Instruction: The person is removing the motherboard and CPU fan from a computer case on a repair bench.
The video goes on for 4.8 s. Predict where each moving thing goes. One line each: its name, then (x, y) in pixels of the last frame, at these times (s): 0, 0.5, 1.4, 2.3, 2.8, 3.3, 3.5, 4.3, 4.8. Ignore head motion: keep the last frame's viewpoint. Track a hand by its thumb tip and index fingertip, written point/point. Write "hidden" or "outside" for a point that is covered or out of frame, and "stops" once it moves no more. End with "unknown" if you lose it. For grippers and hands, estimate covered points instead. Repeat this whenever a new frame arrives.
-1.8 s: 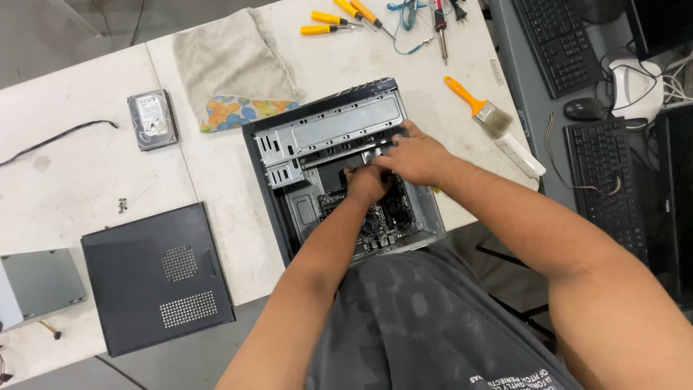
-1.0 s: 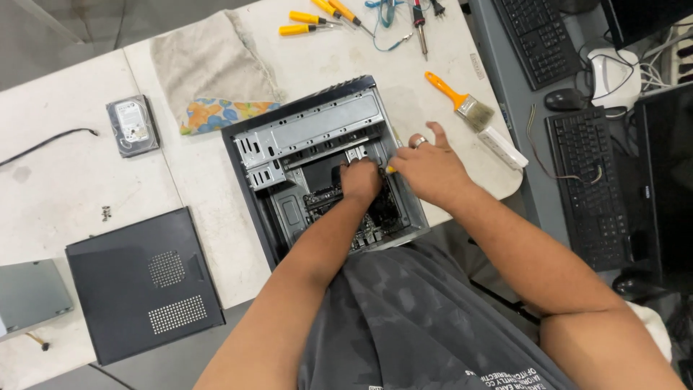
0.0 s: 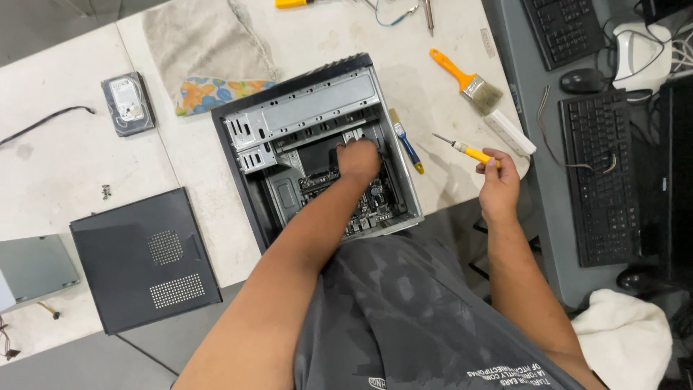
yellow-handled screwdriver: (467, 149) (467, 155) (442, 162) hidden hidden (420, 153) stops
small screw: hidden hidden hidden (110, 218) (66, 198) hidden hidden hidden hidden
left hand: (371, 157)/(366, 157) (372, 162)/(369, 162) (343, 180)/(345, 190) (109, 210)/(115, 211) (60, 204)/(67, 198) (287, 205)/(303, 200) (306, 205)/(309, 202) (308, 203)/(310, 207) (302, 201)/(300, 194)
right hand: (495, 159)/(487, 150) (493, 164)/(486, 155) (451, 175)/(455, 168) (450, 186)/(462, 180) (455, 206)/(450, 208) (350, 190)/(352, 184) (356, 188)/(357, 182) (354, 186)/(347, 184) (359, 182)/(357, 177)

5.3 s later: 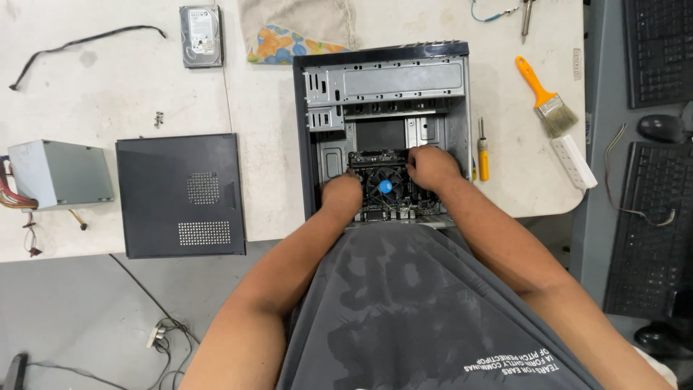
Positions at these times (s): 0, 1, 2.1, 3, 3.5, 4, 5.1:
left hand: (352, 195)/(349, 182) (358, 164)/(361, 166) (358, 162)/(360, 164) (346, 163)/(347, 165) (345, 163)/(346, 167) (346, 164)/(346, 168) (258, 161)/(257, 160)
right hand: (409, 169)/(412, 166) (409, 162)/(412, 157) (406, 164)/(402, 160) (409, 163)/(404, 160) (410, 163)/(403, 160) (412, 162)/(402, 161) (425, 165)/(427, 164)

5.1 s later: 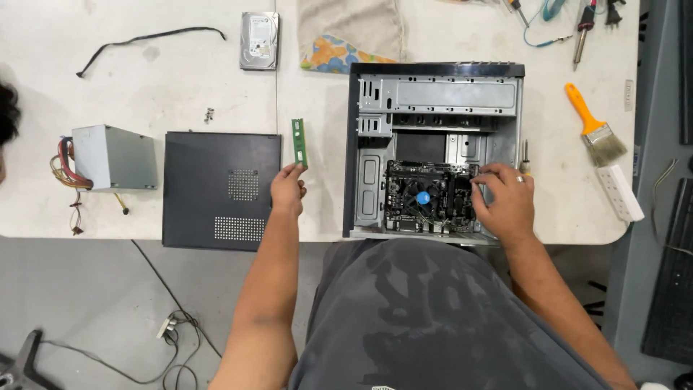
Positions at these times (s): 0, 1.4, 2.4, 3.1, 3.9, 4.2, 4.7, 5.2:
green RAM stick: (299, 144) (286, 107) stops
left hand: (301, 166)/(299, 165) (274, 179)/(271, 180) (398, 180)/(398, 187) (393, 174)/(391, 180) (394, 177)/(390, 186) stops
right hand: (472, 185)/(474, 183) (470, 188)/(472, 186) (442, 185)/(430, 180) (441, 179)/(435, 179) (442, 183)/(435, 178) (444, 180)/(443, 183) (447, 180)/(450, 184) (429, 182)/(439, 187)

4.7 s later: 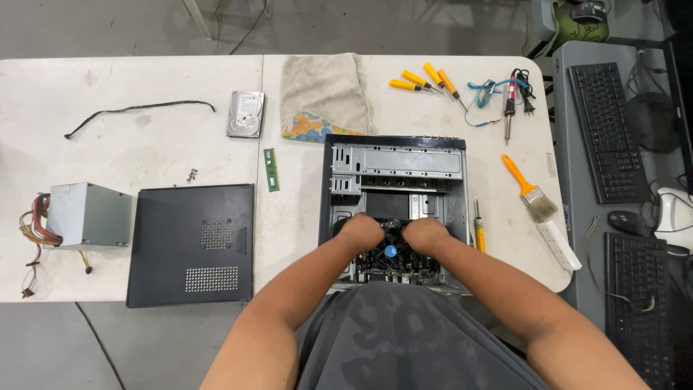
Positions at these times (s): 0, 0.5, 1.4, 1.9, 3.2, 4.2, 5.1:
left hand: (367, 235)/(364, 243) (368, 235)/(365, 242) (367, 237)/(364, 244) (367, 237)/(365, 244) (366, 238)/(362, 245) (366, 238)/(362, 246) (371, 235)/(377, 233)
right hand: (416, 236)/(419, 240) (400, 238)/(409, 243) (405, 234)/(410, 236) (405, 240)/(409, 243) (410, 236)/(408, 238) (412, 237)/(407, 237) (416, 243)/(413, 242)

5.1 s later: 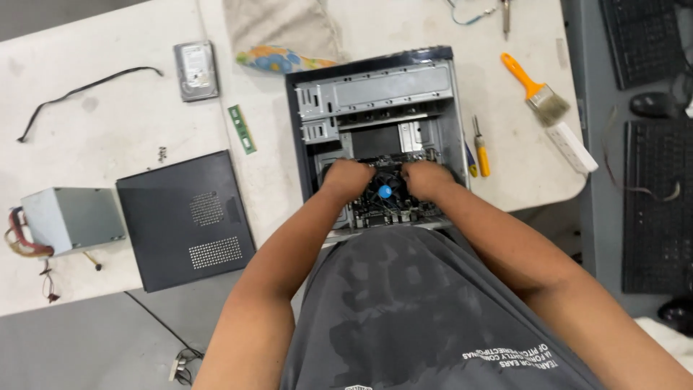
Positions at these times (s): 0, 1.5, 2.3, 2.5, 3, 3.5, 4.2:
left hand: (359, 177)/(366, 174) (358, 182)/(367, 174) (358, 184)/(363, 184) (358, 184)/(361, 185) (358, 184)/(363, 178) (353, 209)/(352, 212) (359, 210)/(356, 214)
right hand: (408, 177)/(405, 176) (406, 181)/(403, 174) (406, 180)/(398, 175) (406, 180)/(396, 175) (411, 183)/(409, 176) (403, 211)/(411, 208) (406, 211)/(403, 205)

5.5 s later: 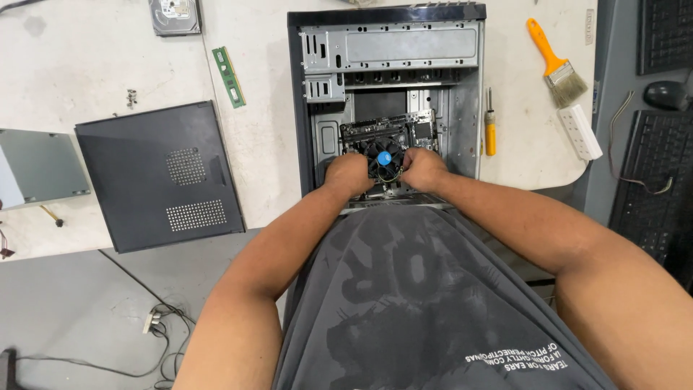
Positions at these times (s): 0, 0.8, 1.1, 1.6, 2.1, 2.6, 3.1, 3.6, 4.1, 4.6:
motherboard with CPU fan: (390, 155) (390, 158) (388, 159) (386, 151) (390, 144) (404, 154) (375, 154) (363, 148) (343, 149) (333, 173)
left hand: (372, 179)/(360, 182) (351, 147)/(332, 139) (354, 146)/(342, 149) (354, 142)/(335, 145) (343, 134)/(338, 138) (326, 130)/(327, 131) (305, 129)/(293, 136) (292, 148)/(276, 151) (271, 160)/(275, 150) (277, 165)/(280, 154)
right hand: (401, 179)/(405, 172) (414, 155)/(432, 139) (410, 152)/(439, 145) (416, 147)/(442, 132) (437, 140)/(456, 122) (489, 141)/(488, 122) (458, 135)/(455, 117) (472, 103)/(458, 102) (375, 191)/(376, 182) (364, 224)/(366, 217)

